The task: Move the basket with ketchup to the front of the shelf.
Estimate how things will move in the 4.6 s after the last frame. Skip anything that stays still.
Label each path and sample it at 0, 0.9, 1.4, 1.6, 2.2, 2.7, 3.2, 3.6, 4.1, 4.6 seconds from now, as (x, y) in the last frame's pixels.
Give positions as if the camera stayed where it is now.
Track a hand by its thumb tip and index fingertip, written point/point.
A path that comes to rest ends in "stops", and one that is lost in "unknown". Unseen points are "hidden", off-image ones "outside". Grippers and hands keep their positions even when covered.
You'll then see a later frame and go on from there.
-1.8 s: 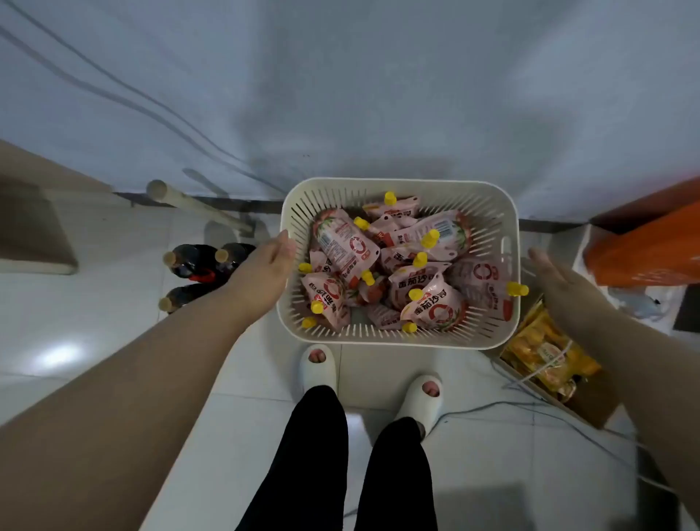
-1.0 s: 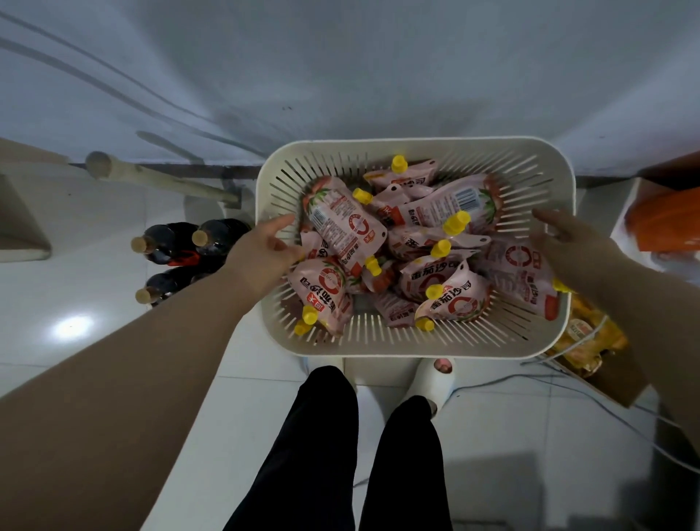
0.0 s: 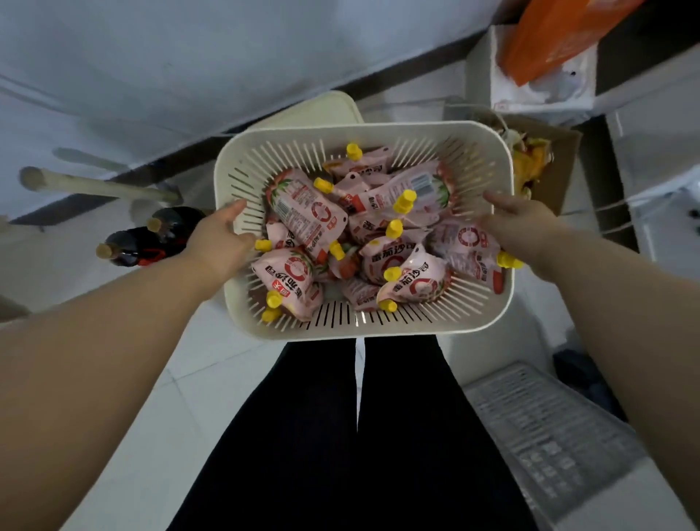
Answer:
white slotted plastic basket: (364, 232) outside outside outside outside outside outside outside outside outside
left hand: (254, 235)/(243, 196) (504, 388)/(530, 325) outside/(567, 491) outside outside unknown
right hand: (475, 207)/(487, 186) outside outside outside outside outside outside outside outside outside

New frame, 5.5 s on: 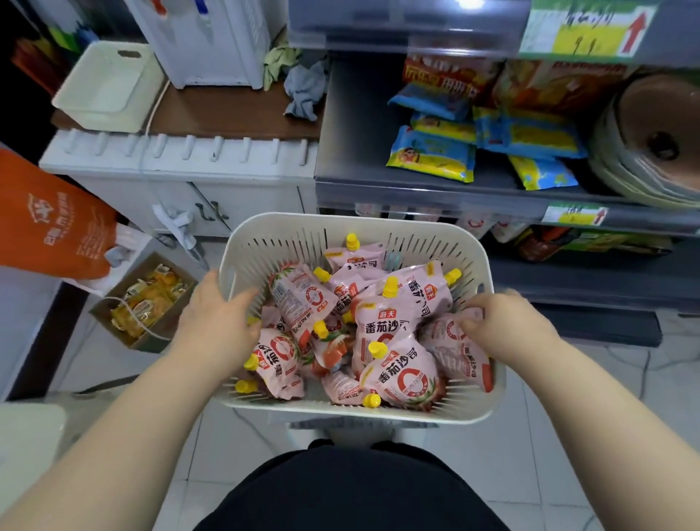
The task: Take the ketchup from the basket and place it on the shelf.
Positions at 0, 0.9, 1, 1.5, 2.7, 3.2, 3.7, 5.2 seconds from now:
pink ketchup pouch with yellow cap: (402, 374) (366, 329) (340, 319) (333, 352) (346, 316) (327, 14) hidden hidden
pink ketchup pouch with yellow cap: (457, 348) (446, 375) (436, 367) (408, 356) (421, 340) (535, 74) hidden hidden
left hand: (261, 320)/(254, 284) (355, 292)/(355, 304) (332, 275)/(337, 291) (353, 327)/(324, 311) (351, 280)/(342, 264) outside unknown
right hand: (466, 314)/(462, 311) (448, 335)/(453, 338) (433, 318)/(451, 320) (398, 339)/(425, 313) (422, 295)/(426, 317) (579, 37)/(540, 96) unknown

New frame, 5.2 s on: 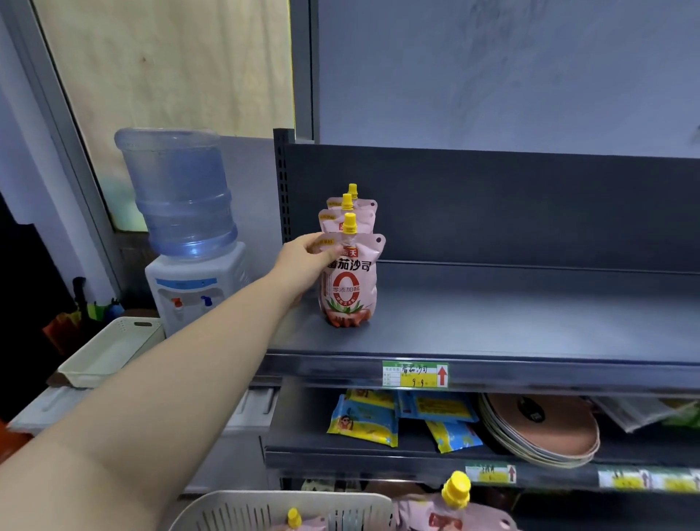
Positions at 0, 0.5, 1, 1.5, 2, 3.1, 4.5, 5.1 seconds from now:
pink ketchup pouch with yellow cap: hidden (432, 371) (436, 241) (410, 237) (410, 236) (409, 251) stops

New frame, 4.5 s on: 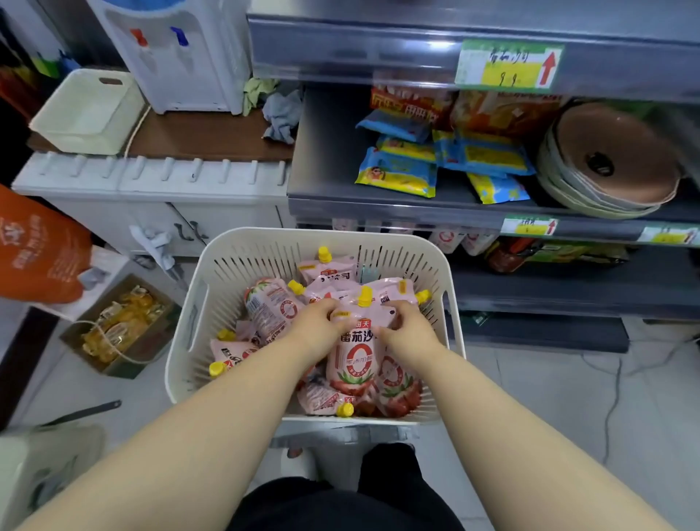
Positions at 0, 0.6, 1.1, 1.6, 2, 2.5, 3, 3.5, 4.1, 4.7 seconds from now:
pink ketchup pouch with yellow cap: (357, 348) (310, 346) (295, 359) (290, 362) (296, 361) (298, 361) (291, 362) (292, 361) (262, 298) (302, 101)
pink ketchup pouch with yellow cap: (392, 298) (375, 309) (360, 325) (355, 344) (356, 345) (355, 349) (352, 338) (349, 345) (377, 280) (518, 121)
left hand: (354, 319)/(344, 315) (293, 304)/(283, 299) (283, 323)/(276, 317) (295, 338)/(288, 326) (299, 328)/(288, 317) (303, 329)/(294, 319) (297, 334)/(295, 327) (298, 340)/(294, 337) (282, 257)/(283, 253) (323, 52)/(337, 56)
right hand: (374, 328)/(384, 308) (393, 320)/(420, 289) (398, 307)/(392, 301) (351, 282)/(350, 249) (347, 304)/(366, 301) (346, 309)/(360, 303) (356, 304)/(360, 310) (353, 312)/(356, 317) (395, 242)/(393, 242) (528, 49)/(514, 58)

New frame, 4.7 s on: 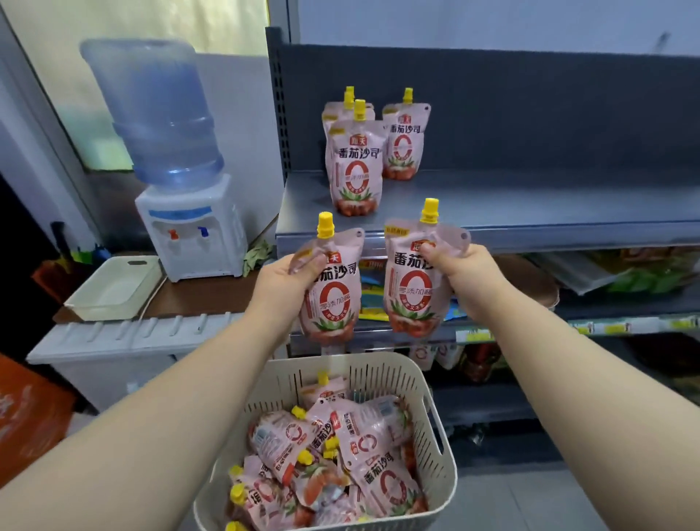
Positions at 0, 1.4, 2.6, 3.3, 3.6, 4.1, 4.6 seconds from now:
pink ketchup pouch with yellow cap: (329, 287) (405, 231) (400, 175) (406, 183) (408, 187) (419, 181) (429, 181)
pink ketchup pouch with yellow cap: (418, 280) (460, 183) (388, 166) (395, 146) stops
left hand: (325, 257)/(332, 258) (441, 171)/(455, 154) (454, 105)/(456, 101) (437, 128)/(437, 128) (432, 139)/(434, 133) (445, 123)/(436, 92) (435, 199)/(425, 163)
right hand: (419, 247)/(415, 250) (498, 132)/(493, 137) (414, 141)/(412, 136) (451, 174)/(451, 156) (460, 189)/(459, 169) (471, 187)/(474, 168) (455, 207)/(463, 179)

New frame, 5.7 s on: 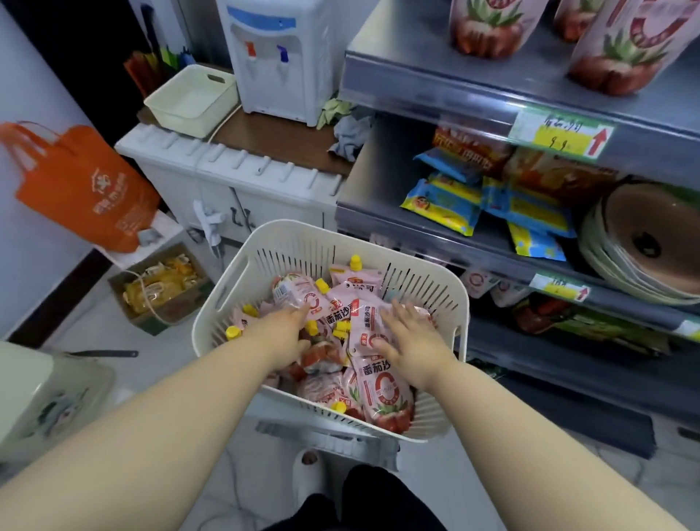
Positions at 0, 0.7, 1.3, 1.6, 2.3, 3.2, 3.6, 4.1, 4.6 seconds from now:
pink ketchup pouch with yellow cap: (301, 296) (303, 294) (306, 319) (305, 315) (301, 315) (319, 318) (344, 337) stops
pink ketchup pouch with yellow cap: (383, 323) (383, 323) (390, 326) (389, 328) (391, 318) (382, 360) stops
left hand: (308, 341)/(308, 301) (295, 333)/(308, 303) (309, 271)/(302, 272) (314, 283)/(303, 280) (309, 287)/(298, 282) (329, 294)/(328, 287) (352, 316)/(344, 309) (346, 315)/(345, 315) (347, 311)/(340, 311)
right hand: (371, 338)/(382, 301) (368, 366)/(371, 331) (372, 336)/(378, 302) (370, 336)/(371, 300) (395, 273)/(400, 279) (371, 320)/(384, 328) (385, 320)/(392, 334) (368, 325)/(381, 333) (372, 322)/(380, 329)

